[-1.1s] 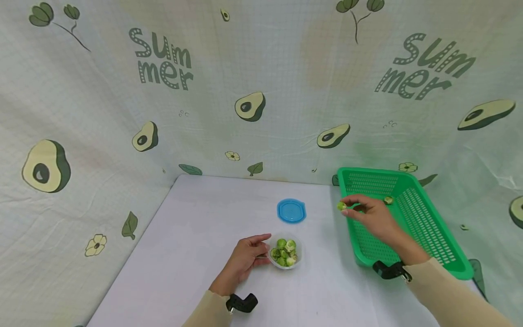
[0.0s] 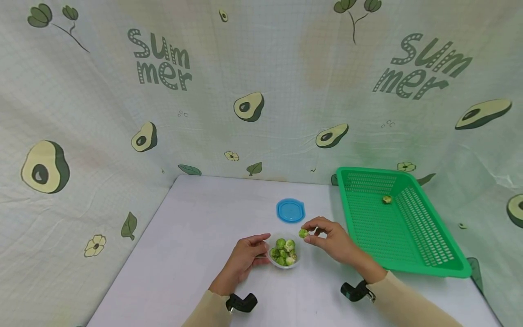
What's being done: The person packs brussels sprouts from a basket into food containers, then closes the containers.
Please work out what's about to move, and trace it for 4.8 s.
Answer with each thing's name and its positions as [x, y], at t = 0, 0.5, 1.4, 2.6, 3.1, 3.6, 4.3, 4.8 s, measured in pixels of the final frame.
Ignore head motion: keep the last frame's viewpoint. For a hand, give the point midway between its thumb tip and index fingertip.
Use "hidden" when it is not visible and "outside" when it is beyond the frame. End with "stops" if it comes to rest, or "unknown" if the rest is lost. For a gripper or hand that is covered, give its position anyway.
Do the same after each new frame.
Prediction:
small light green brussels sprout: [303, 233] [294, 243] [291, 249] [290, 251] [291, 253] [292, 254] stops
right hand: [306, 237] [297, 246] [292, 253] [291, 255] [292, 254] [291, 251] [297, 238] [311, 226]

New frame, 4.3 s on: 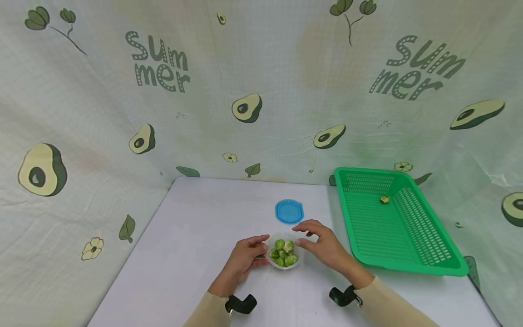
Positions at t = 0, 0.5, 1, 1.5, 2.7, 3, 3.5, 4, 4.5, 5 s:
green brussels sprout: [384, 200] [384, 200] [384, 200] [384, 200] hidden hidden [378, 202] [374, 205] [373, 206] [368, 204]
right hand: [296, 239] [309, 226] [357, 186] [384, 166] [384, 190] [380, 194] [381, 194] [379, 201] [376, 206] [370, 204]

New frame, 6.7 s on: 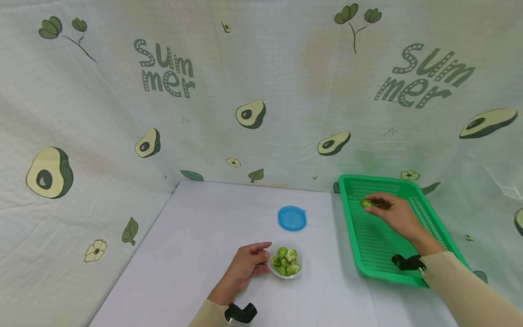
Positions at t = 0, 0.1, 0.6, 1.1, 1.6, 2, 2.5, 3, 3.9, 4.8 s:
green brussels sprout: [367, 204] [366, 205] [362, 207] [355, 209] [341, 211] [320, 222] [297, 241] [287, 252] [285, 260] [286, 261]
right hand: [371, 206] [370, 206] [367, 208] [360, 211] [344, 215] [321, 226] [298, 244] [286, 255] [285, 263] [286, 260]

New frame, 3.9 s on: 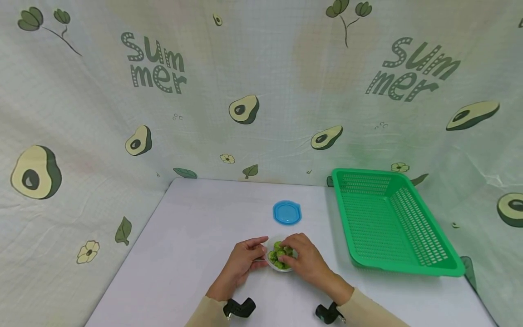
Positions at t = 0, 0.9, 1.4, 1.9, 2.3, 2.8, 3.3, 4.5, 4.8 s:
left hand: [268, 247] [268, 247] [268, 247] [259, 234] [259, 216] [261, 208] [269, 207] [273, 211] [273, 210]
right hand: [281, 257] [282, 254] [285, 244] [300, 218] [309, 213] [309, 212] [307, 209] [301, 214] [301, 212]

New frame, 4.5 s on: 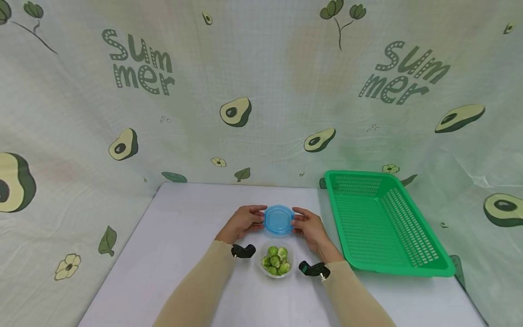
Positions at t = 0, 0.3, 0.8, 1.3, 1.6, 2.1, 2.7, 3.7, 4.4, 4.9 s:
round blue container lid: [279, 220] [279, 219] [277, 225] [278, 245] [278, 257] stops
left hand: [267, 215] [266, 214] [264, 219] [263, 240] [264, 251] stops
right hand: [294, 217] [294, 216] [295, 220] [295, 240] [295, 251] stops

